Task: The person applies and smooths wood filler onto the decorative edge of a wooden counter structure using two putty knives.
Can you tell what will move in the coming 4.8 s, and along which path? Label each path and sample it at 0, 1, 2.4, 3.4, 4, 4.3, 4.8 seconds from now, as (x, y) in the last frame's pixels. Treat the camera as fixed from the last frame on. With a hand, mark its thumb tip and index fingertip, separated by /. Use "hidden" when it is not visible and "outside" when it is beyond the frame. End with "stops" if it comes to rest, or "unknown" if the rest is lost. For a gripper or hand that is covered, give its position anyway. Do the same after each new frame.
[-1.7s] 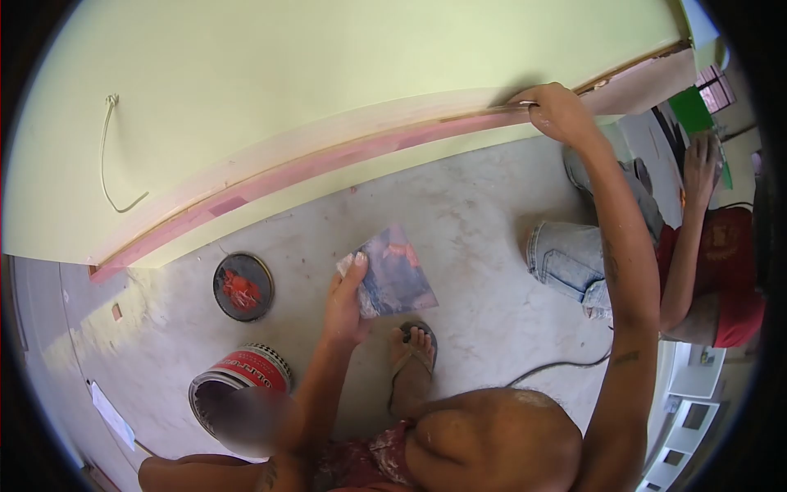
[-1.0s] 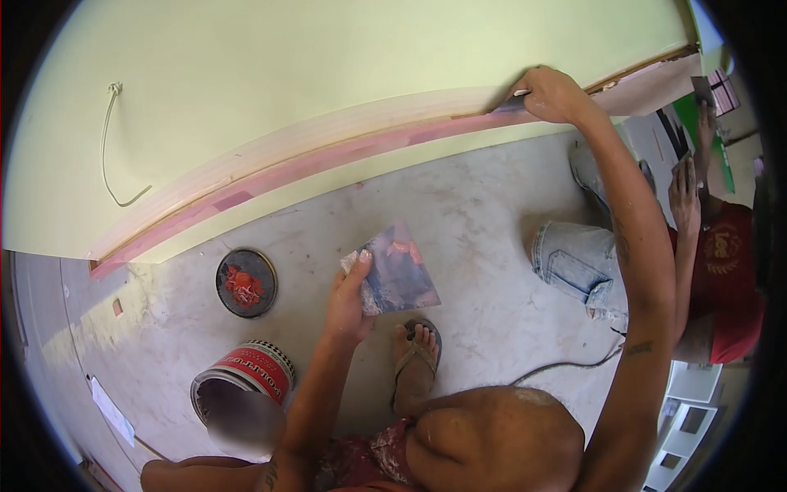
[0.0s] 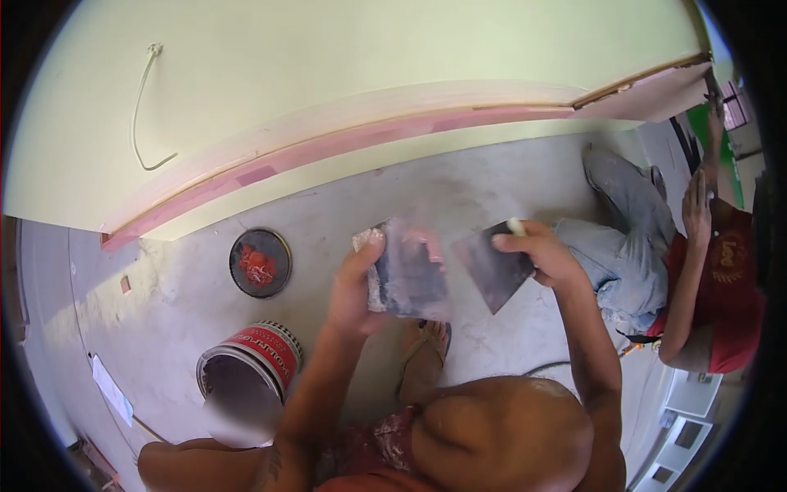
wide putty knife with filler-crusted grip: (406, 271) (403, 250) (370, 212) (428, 229) (413, 235) stops
dark putty knife with white grip: (494, 263) (459, 284) (504, 204) (516, 230) (553, 129) stops
left hand: (371, 237)/(415, 236) (376, 230)/(402, 218) (339, 223)/(363, 203) (410, 248)/(442, 225) (414, 246)/(417, 218) (412, 244)/(416, 217) (410, 243)/(411, 218)
right hand: (498, 238)/(490, 238) (469, 285)/(473, 278) (524, 213)/(510, 206) (530, 220)/(518, 220) (569, 144)/(559, 119) (568, 149)/(552, 117) (575, 149)/(559, 116)

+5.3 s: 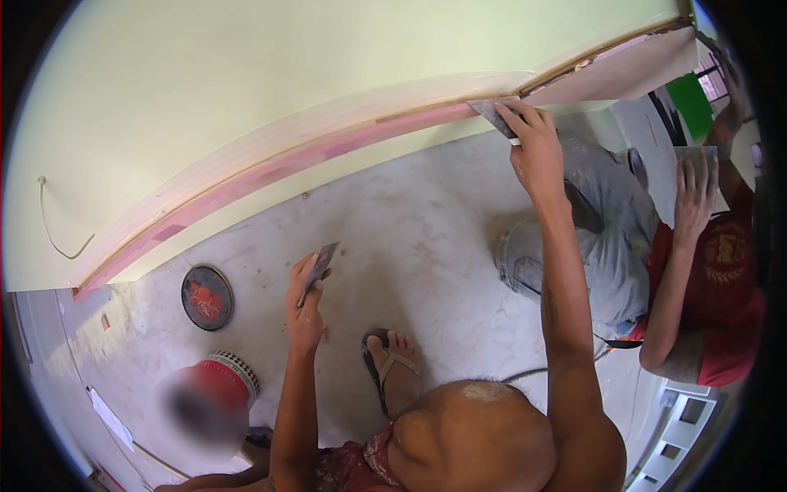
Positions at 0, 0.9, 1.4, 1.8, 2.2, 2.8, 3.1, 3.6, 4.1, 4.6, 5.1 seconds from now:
wide putty knife with filler-crusted grip: (318, 272) (346, 277) (359, 287) (346, 298) (327, 274) (328, 269) (333, 269) (334, 270) (334, 271) (335, 271) (343, 274)
dark putty knife with white grip: (497, 117) (511, 144) (455, 256) (403, 297) (525, 176) (521, 106) (523, 102) (527, 100) (523, 101) (503, 104) (470, 164)
left hand: (319, 283)/(321, 257) (326, 281)/(338, 255) (315, 287)/(337, 261) (358, 303)/(351, 265) (332, 282)/(329, 247) (332, 280)/(331, 248) (335, 281)/(335, 249) unknown
right hand: (523, 144)/(504, 108) (525, 174)/(512, 136) (451, 260)/(437, 225) (431, 290)/(408, 273) (533, 187)/(522, 160) (533, 116)/(529, 104) (534, 113)/(525, 96) (535, 112)/(531, 100) (527, 116)/(529, 107) (513, 117)/(517, 112) (485, 189)/(469, 148)

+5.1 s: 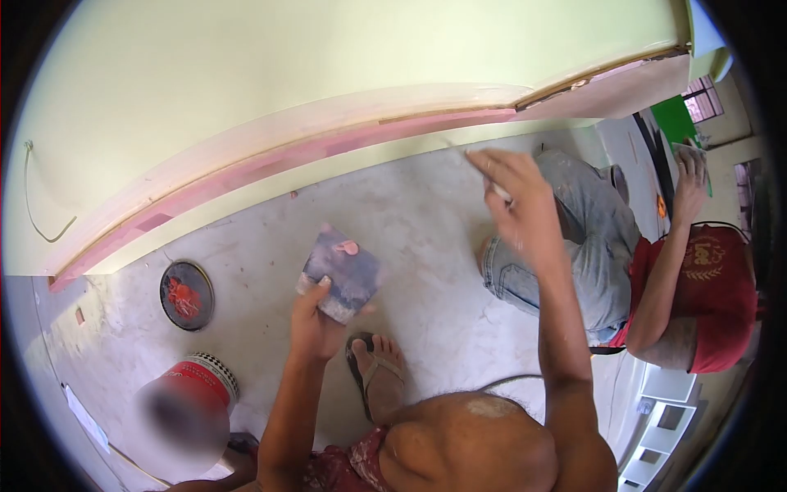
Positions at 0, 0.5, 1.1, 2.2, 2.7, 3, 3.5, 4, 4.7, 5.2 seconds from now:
wide putty knife with filler-crusted grip: (339, 274) (362, 288) (354, 283) (333, 273) (332, 276) (330, 273) (330, 275) (332, 272) (340, 273) (361, 289)
dark putty knife with white grip: (477, 170) (441, 269) (413, 297) (520, 108) (520, 109) (502, 112) (514, 109) (479, 121) (449, 242) (522, 151)
left hand: (330, 280)/(338, 253) (318, 287)/(349, 260) (350, 299)/(361, 259) (337, 285)/(338, 247) (337, 286)/(339, 248) (335, 283)/(337, 247) (335, 284)/(335, 247) (335, 283)/(336, 248) (314, 277)/(339, 254) (321, 279)/(350, 263)
right hand: (489, 194)/(478, 155) (449, 278)/(425, 249) (433, 301)/(410, 300) (528, 121)/(529, 119) (528, 122)/(529, 120) (513, 131)/(516, 127) (524, 124)/(525, 120) (492, 135)/(493, 130) (448, 249)/(425, 215) (515, 160)/(514, 162)

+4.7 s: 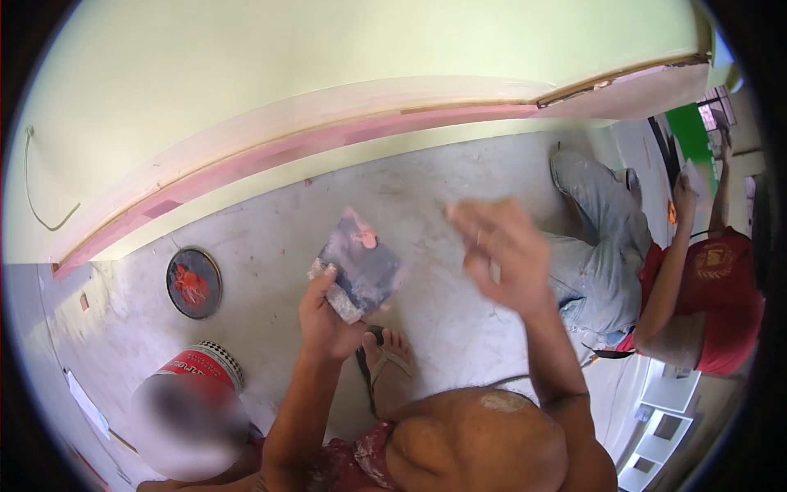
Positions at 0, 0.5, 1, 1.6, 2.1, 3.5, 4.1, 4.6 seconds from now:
wide putty knife with filler-crusted grip: (357, 267) (378, 284) (373, 277) (390, 295) (403, 293) (416, 304) (415, 306) (373, 279)
dark putty knife with white grip: (473, 240) (544, 149) (493, 146) (535, 175) (561, 128) (518, 90) (532, 98) (456, 309)
left hand: (329, 270)/(355, 247) (338, 273)/(368, 257) (335, 264)/(363, 251) (350, 282)/(373, 258) (375, 280)/(389, 264) (386, 289)/(410, 272) (389, 290)/(405, 275) (345, 267)/(375, 247)
right hand: (471, 247)/(451, 211) (536, 158)/(535, 160) (495, 169)/(499, 144) (555, 194)/(530, 164) (583, 137)/(560, 130) (542, 95)/(542, 92) (550, 97)/(538, 80) (450, 311)/(441, 291)

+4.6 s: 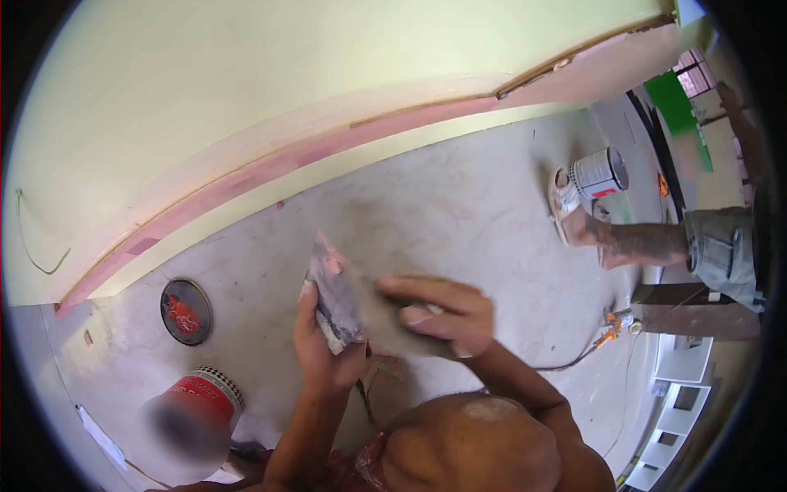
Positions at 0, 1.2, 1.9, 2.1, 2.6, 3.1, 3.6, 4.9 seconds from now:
wide putty knife with filler-crusted grip: (334, 295) (194, 386) hidden hidden hidden hidden hidden (104, 457)
dark putty knife with white grip: (406, 320) (295, 319) hidden hidden hidden hidden hidden (136, 269)
left hand: (306, 285)/(333, 264) (141, 375)/(161, 336) unknown
right hand: (403, 322)/(386, 304) (296, 328)/(245, 290) unknown

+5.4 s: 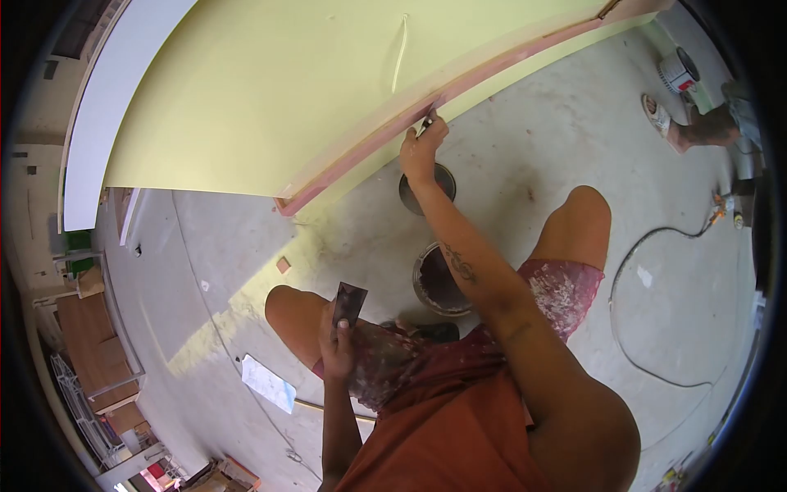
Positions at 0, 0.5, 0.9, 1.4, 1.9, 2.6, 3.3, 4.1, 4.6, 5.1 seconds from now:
wide putty knife with filler-crusted grip: (348, 307) (347, 303) (372, 271) (384, 248) (299, 161) hidden hidden (491, 230) (473, 295) (438, 342)
dark putty knife with white grip: (427, 119) (430, 118) (451, 171) (522, 209) (564, 177) (531, 65) (547, 69) (610, 221) (550, 223) (504, 224)
left hand: (342, 320)/(343, 301) (343, 314)/(341, 295) (352, 264)/(367, 252) (358, 262)/(363, 220) (399, 271)/(424, 219) unknown
right hand: (420, 128)/(433, 111) (418, 132)/(434, 113) (451, 185)/(442, 158) (493, 237)/(509, 197) (571, 175)/(559, 155) (528, 78)/(536, 63) (541, 82)/(545, 65) (590, 231)/(619, 191) (491, 295)/(495, 269) (493, 247)/(498, 233)

